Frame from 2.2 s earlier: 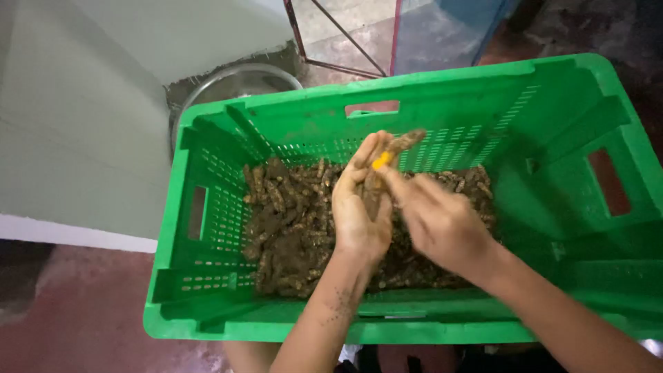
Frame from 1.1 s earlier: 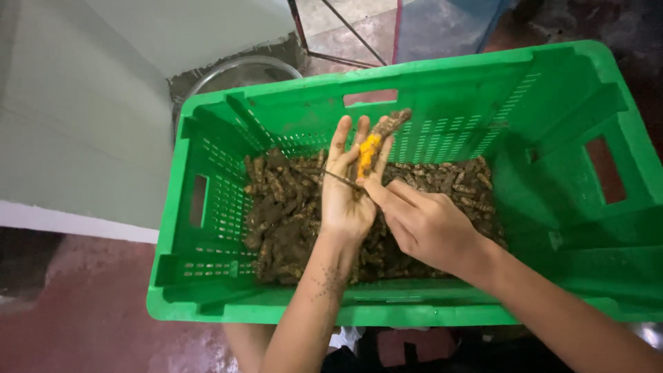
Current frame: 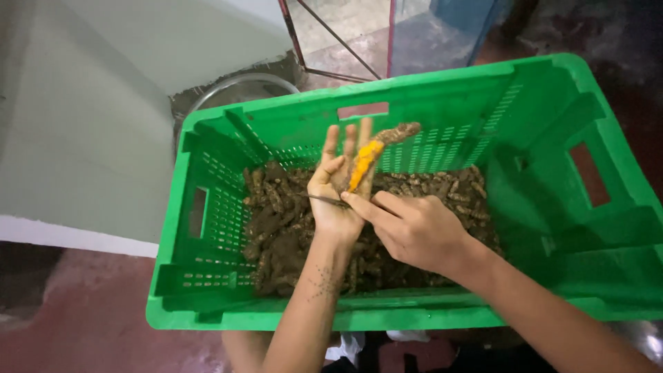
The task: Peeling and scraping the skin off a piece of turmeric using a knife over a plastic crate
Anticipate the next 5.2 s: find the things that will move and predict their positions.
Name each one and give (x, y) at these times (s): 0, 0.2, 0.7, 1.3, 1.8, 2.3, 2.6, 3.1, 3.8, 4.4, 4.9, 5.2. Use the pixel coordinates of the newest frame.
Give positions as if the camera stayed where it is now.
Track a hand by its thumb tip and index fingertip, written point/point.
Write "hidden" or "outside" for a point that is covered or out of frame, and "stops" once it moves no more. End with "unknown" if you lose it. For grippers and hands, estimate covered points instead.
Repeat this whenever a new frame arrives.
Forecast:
partly peeled turmeric root: (373, 148) (399, 167) (420, 156) (382, 169) (387, 168) (372, 163) (372, 166) (357, 159) (346, 147) (358, 161) stops
small dark knife: (337, 202) (344, 208) (407, 187) (391, 154) (378, 145) (366, 141) (368, 152) (346, 190) (336, 206) (339, 197) (342, 189) (350, 176)
left hand: (345, 159)/(334, 127) (349, 155)/(372, 125) (376, 168)/(384, 172) (382, 158)/(389, 132) (385, 156)/(394, 132) (367, 154)/(375, 124) (366, 153)/(376, 124) (352, 146)/(359, 121) (335, 138)/(341, 116) (351, 143)/(353, 118) (347, 145)/(351, 121) (350, 142)/(356, 114)
right hand: (376, 214)/(346, 198) (381, 218)/(349, 200) (396, 184)/(375, 159) (409, 178)/(405, 162) (411, 174)/(395, 153) (404, 171)/(378, 148) (403, 176)/(377, 158) (388, 209)/(361, 199) (378, 208)/(346, 202) (402, 179)/(378, 158) (386, 206)/(362, 194) (392, 196)/(360, 182)

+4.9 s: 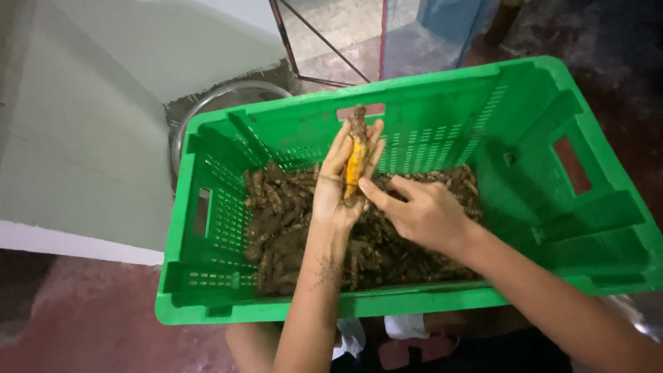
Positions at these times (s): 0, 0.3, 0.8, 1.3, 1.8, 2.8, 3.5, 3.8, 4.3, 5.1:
partly peeled turmeric root: (357, 153) (361, 152) (370, 161) (375, 161) (379, 160) (362, 155) (352, 156) (350, 154) (358, 161) (351, 153)
small dark knife: (347, 182) (354, 169) (367, 147) (371, 143) (369, 143) (349, 183) (340, 194) (343, 201) (357, 153) (342, 164)
left hand: (351, 140)/(354, 119) (355, 137)/(359, 112) (364, 144)/(374, 118) (367, 156)/(380, 124) (372, 156)/(385, 120) (356, 143)/(360, 123) (344, 141)/(349, 122) (339, 137)/(343, 117) (342, 135)/(353, 114) (340, 134)/(342, 114)
right hand: (388, 198)/(366, 187) (394, 189)/(365, 175) (397, 176)/(381, 164) (409, 167)/(384, 145) (408, 165)/(383, 143) (387, 194)/(362, 179) (381, 198)/(361, 191) (380, 210)/(356, 205) (385, 172)/(370, 155) (384, 190)/(357, 172)

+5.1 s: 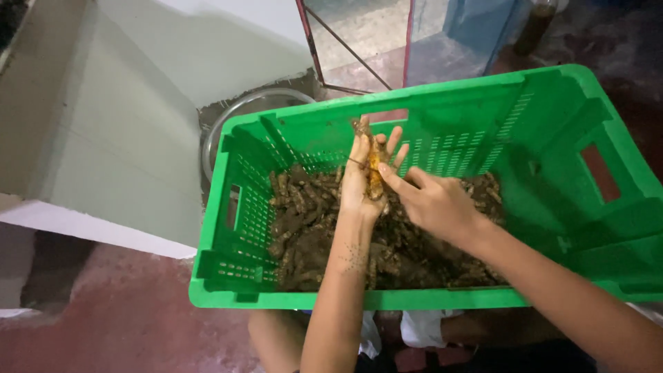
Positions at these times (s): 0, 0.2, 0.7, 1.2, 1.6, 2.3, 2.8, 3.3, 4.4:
partly peeled turmeric root: (373, 156) (370, 156) (372, 155) (366, 153) (372, 156) (372, 157) (366, 167) (388, 170) (381, 174)
small dark knife: (365, 166) (359, 192) (369, 170) (358, 191) (364, 181) (369, 173) (378, 168) (389, 144) (379, 151)
left hand: (363, 138)/(365, 119) (358, 134)/(359, 116) (364, 135)/(357, 116) (356, 137)/(354, 128) (364, 142)/(364, 129) (365, 140)/(363, 127) (352, 136)/(363, 132) (383, 141)/(388, 130) (378, 145)/(388, 140)
right hand: (404, 191)/(378, 173) (397, 204)/(369, 190) (401, 192)/(378, 169) (397, 206)/(370, 190) (396, 200)/(373, 182) (395, 196)/(381, 182) (401, 202)/(379, 180) (415, 171)/(399, 149) (407, 175)/(390, 154)

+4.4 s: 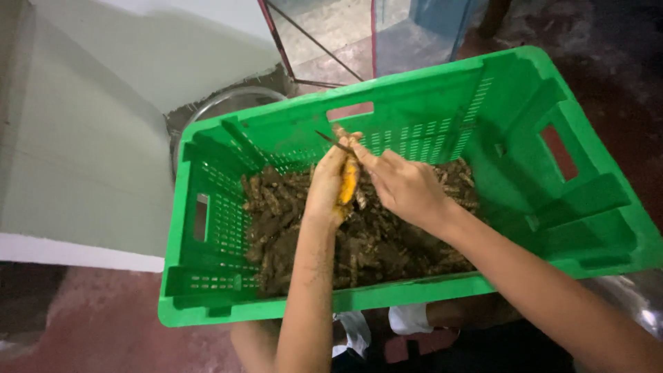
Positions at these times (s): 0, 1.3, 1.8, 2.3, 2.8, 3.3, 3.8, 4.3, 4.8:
partly peeled turmeric root: (350, 171) (345, 162) (350, 167) (332, 160) (345, 162) (330, 158) (339, 165) (339, 167) (347, 169)
small dark knife: (343, 148) (339, 178) (342, 149) (326, 191) (341, 149) (323, 197) (337, 164) (334, 196) (340, 177)
left hand: (344, 142)/(355, 135) (334, 138)/(349, 122) (338, 140)/(350, 124) (315, 139)/(325, 125) (330, 131)/(359, 121) (307, 130)/(340, 109) (325, 131)/(358, 119) (322, 140)/(348, 126) (335, 135)/(370, 132)
right hand: (374, 171)/(354, 151) (374, 193)/(351, 181) (373, 170)/(352, 151) (362, 202)/(338, 192) (369, 171)/(358, 160) (365, 203)/(333, 194) (368, 183)/(349, 166) (374, 205)/(348, 194) (368, 192)/(347, 177)

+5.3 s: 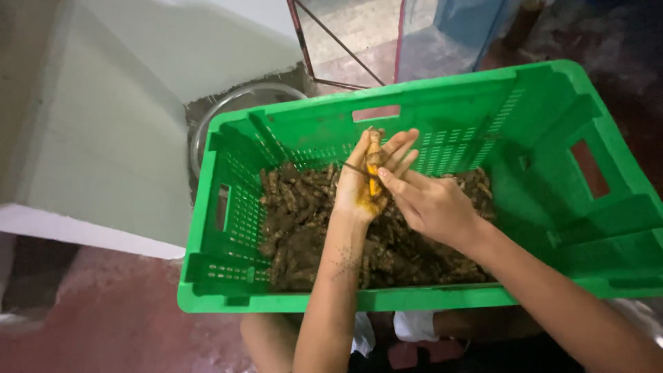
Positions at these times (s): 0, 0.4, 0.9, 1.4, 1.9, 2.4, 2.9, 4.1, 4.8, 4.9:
partly peeled turmeric root: (374, 163) (366, 171) (361, 162) (360, 171) (376, 169) (404, 152) (406, 154) (413, 156) (412, 157) (408, 153)
small dark knife: (368, 174) (357, 200) (363, 168) (361, 187) (376, 170) (383, 167) (387, 159) (384, 164) (375, 172) (376, 173)
left hand: (364, 125)/(402, 128) (348, 137)/(373, 143) (351, 133)/(389, 119) (355, 142)/(376, 137) (369, 132)/(397, 134) (394, 145)/(394, 124) (395, 151)/(414, 132) (338, 147)/(419, 136) (336, 142)/(423, 135) (335, 140)/(417, 135)
right hand: (396, 192)/(374, 175) (395, 212)/(371, 200) (398, 185)/(378, 171) (398, 200)/(370, 186) (399, 187)/(389, 178) (400, 189)/(393, 174) (403, 181)/(391, 156) (402, 186)/(390, 169) (398, 187)/(382, 168) (396, 188)/(380, 170)

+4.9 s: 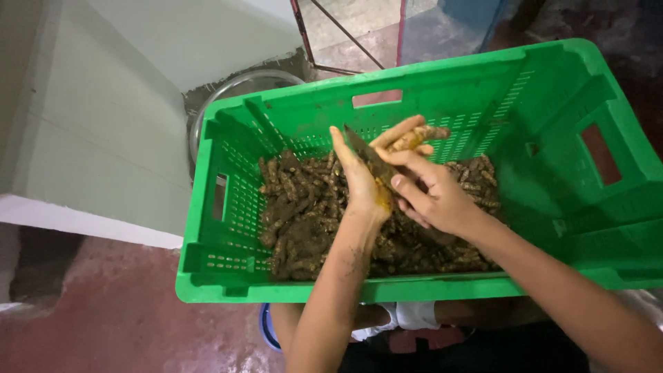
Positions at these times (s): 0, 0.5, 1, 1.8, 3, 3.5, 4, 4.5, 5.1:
partly peeled turmeric root: (408, 141) (378, 146) (369, 130) (373, 135) (374, 146) (370, 146) (369, 139) (365, 147) (363, 150)
small dark knife: (375, 163) (361, 162) (363, 162) (355, 180) (377, 150) (377, 151) (370, 155) (361, 166) (362, 169)
left hand: (332, 128)/(418, 122) (326, 133)/(385, 114) (359, 131)/(365, 113) (363, 135)/(375, 105) (362, 132)/(362, 98) (373, 123)/(369, 113) (358, 126)/(359, 123) (346, 136)/(351, 125) (338, 123)/(358, 121)
right hand: (396, 178)/(379, 160) (400, 183)/(372, 166) (405, 183)/(378, 170) (392, 194)/(369, 187) (401, 172)/(384, 152) (400, 176)/(382, 151) (398, 177)/(383, 163) (390, 186)/(375, 173) (397, 193)/(381, 179)

